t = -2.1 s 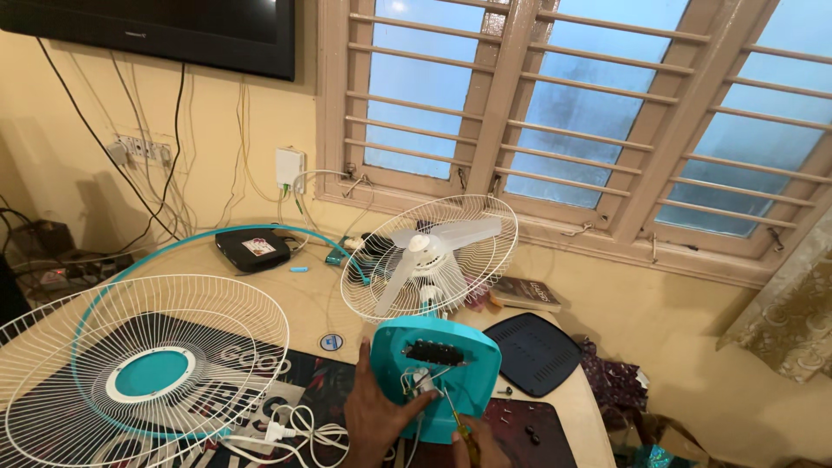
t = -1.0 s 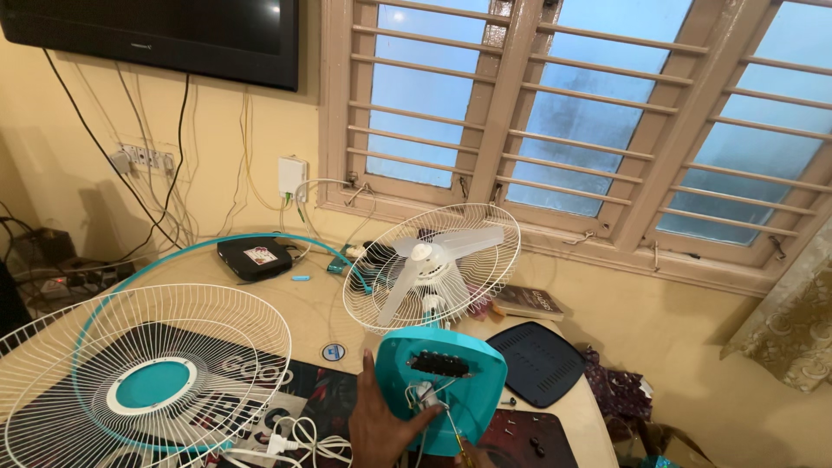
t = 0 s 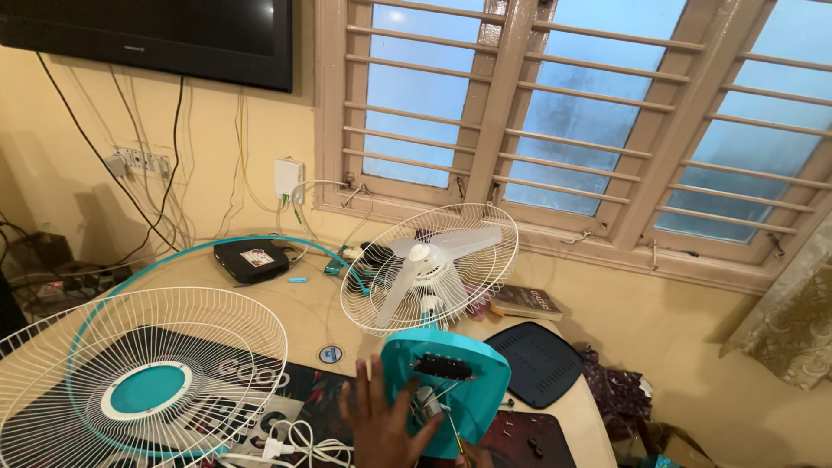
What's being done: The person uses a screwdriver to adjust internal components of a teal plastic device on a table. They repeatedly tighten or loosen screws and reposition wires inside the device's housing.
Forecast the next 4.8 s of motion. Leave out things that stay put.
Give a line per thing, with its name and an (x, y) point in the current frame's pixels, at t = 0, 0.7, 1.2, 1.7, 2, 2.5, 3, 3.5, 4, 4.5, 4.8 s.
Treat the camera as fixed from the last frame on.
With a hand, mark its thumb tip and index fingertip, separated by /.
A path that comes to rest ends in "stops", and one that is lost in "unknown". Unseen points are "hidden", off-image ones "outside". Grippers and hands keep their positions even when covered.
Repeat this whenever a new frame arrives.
yellow-handled screwdriver: (460, 446) (468, 441) (468, 441) (459, 433) (458, 436) (450, 432) (451, 434) (454, 443) stops
left hand: (441, 416)/(413, 377) (437, 406)/(417, 374) (438, 409)/(426, 385) (436, 404)/(428, 375) (436, 406)/(425, 378) (437, 409)/(425, 379) (434, 410)/(429, 386) (429, 410)/(414, 383) stops
right hand: (457, 434)/(456, 422) (467, 443)/(466, 427) (464, 438)/(464, 425) (459, 438)/(455, 428) (459, 441)/(461, 429) (460, 439)/(445, 432) (463, 439)/(442, 432) (454, 461)/(453, 432) stops

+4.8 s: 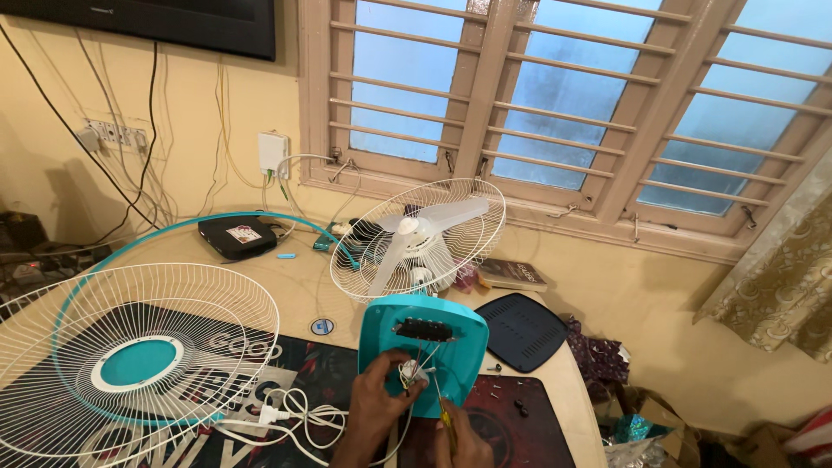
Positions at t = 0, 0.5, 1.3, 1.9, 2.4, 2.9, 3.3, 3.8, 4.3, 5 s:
right hand: (445, 425)/(445, 399) (444, 422)/(445, 398) (450, 415)/(434, 402) (454, 422)/(454, 403) (450, 417)/(449, 390) (438, 413)/(443, 394) (442, 413)/(425, 399) (451, 406)/(427, 392) (444, 405)/(454, 391) (434, 410)/(440, 395)

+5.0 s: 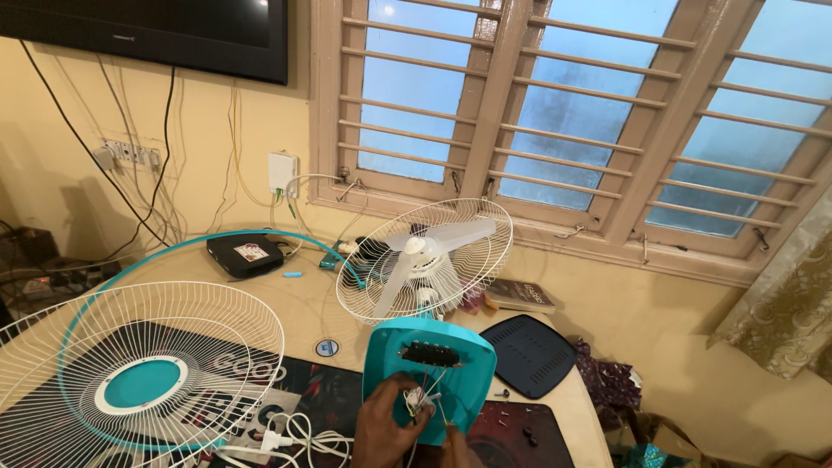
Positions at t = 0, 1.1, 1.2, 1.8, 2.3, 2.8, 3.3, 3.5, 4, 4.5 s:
right hand: (439, 433)/(445, 417) (442, 426)/(442, 418) (441, 427)/(438, 418) (449, 424)/(449, 414) (448, 428)/(449, 417) (450, 429)/(452, 416) (450, 429)/(451, 416) (452, 437)/(453, 422) (456, 442)/(460, 422) (455, 444)/(459, 423)

